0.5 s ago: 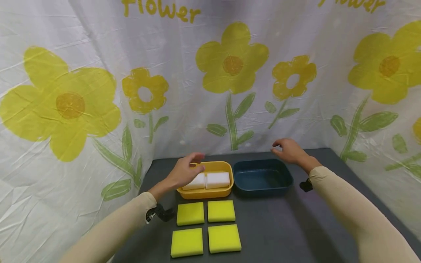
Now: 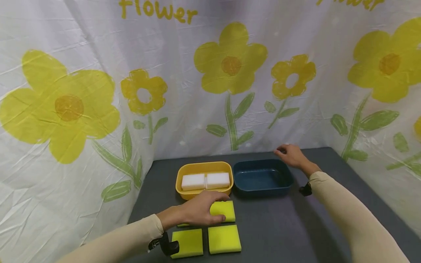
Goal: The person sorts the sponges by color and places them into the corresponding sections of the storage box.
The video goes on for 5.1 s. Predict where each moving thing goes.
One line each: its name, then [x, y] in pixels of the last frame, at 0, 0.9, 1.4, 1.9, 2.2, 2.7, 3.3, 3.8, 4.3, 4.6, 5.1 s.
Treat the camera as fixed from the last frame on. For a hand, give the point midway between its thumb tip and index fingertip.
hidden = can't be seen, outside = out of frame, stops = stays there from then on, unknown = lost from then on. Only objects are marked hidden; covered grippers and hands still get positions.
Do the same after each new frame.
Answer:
yellow sponge: [224, 239] [224, 239] [224, 239] [224, 239] [224, 239] [229, 239] [233, 212] [248, 189] [258, 178] [262, 177] [268, 179]
left hand: [224, 207] [225, 242] [221, 240] [222, 240] [222, 240] [221, 241] [229, 214] [242, 190] [253, 178] [257, 176] [262, 178]

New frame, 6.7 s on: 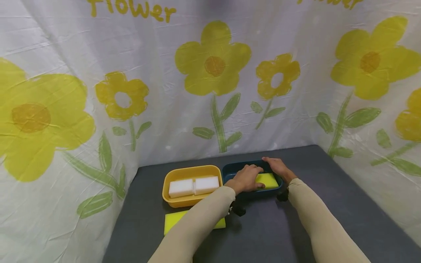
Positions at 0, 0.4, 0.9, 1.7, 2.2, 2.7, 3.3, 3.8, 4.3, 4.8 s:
yellow sponge: [220, 224] [220, 224] [220, 224] [220, 224] [220, 224] [220, 224] [220, 224] [212, 221] [215, 222] [227, 206]
left hand: [260, 178] [255, 175] [250, 180] [222, 206] [201, 222] [199, 223] [200, 222] [201, 223] [204, 219] [216, 204]

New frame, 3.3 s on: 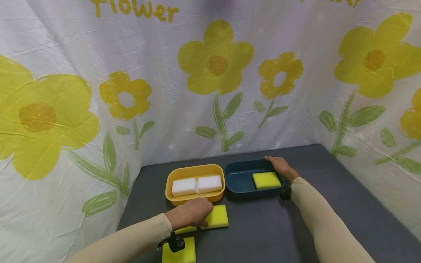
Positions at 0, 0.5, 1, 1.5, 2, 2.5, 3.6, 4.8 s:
yellow sponge: [216, 216] [216, 217] [220, 216] [231, 200] [245, 183] [256, 178] [268, 177] [269, 178]
left hand: [203, 221] [204, 221] [207, 218] [219, 203] [234, 186] [246, 179] [258, 177] [260, 176]

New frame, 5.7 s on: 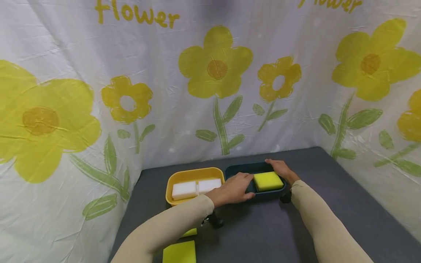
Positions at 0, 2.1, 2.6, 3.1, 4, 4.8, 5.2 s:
yellow sponge: [180, 254] [180, 254] [180, 254] [191, 259] [200, 253] [223, 214] [231, 200]
left hand: [250, 184] [183, 255] unknown

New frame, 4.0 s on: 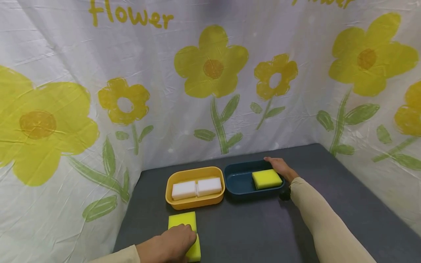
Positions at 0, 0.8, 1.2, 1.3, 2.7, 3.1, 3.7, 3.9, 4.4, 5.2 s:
yellow sponge: [189, 248] [210, 209] [220, 196] [223, 193] [245, 181] [246, 183] [248, 185] [249, 185] [248, 184] [244, 185]
left hand: [185, 252] [204, 211] [212, 199] [214, 196] [239, 183] [240, 185] [244, 186] [244, 186] [246, 183] [240, 179]

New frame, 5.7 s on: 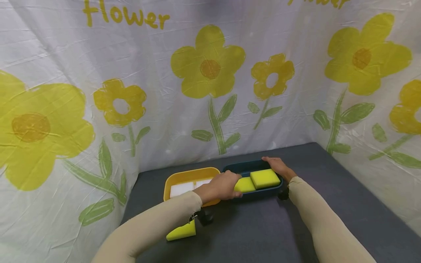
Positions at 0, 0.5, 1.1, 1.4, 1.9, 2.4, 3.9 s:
yellow sponge: [183, 231] [183, 231] [183, 231] [183, 231] [183, 231] [183, 231] [195, 219]
left hand: [238, 187] [225, 199] [200, 215] [188, 224] [179, 224] [178, 227] [189, 224]

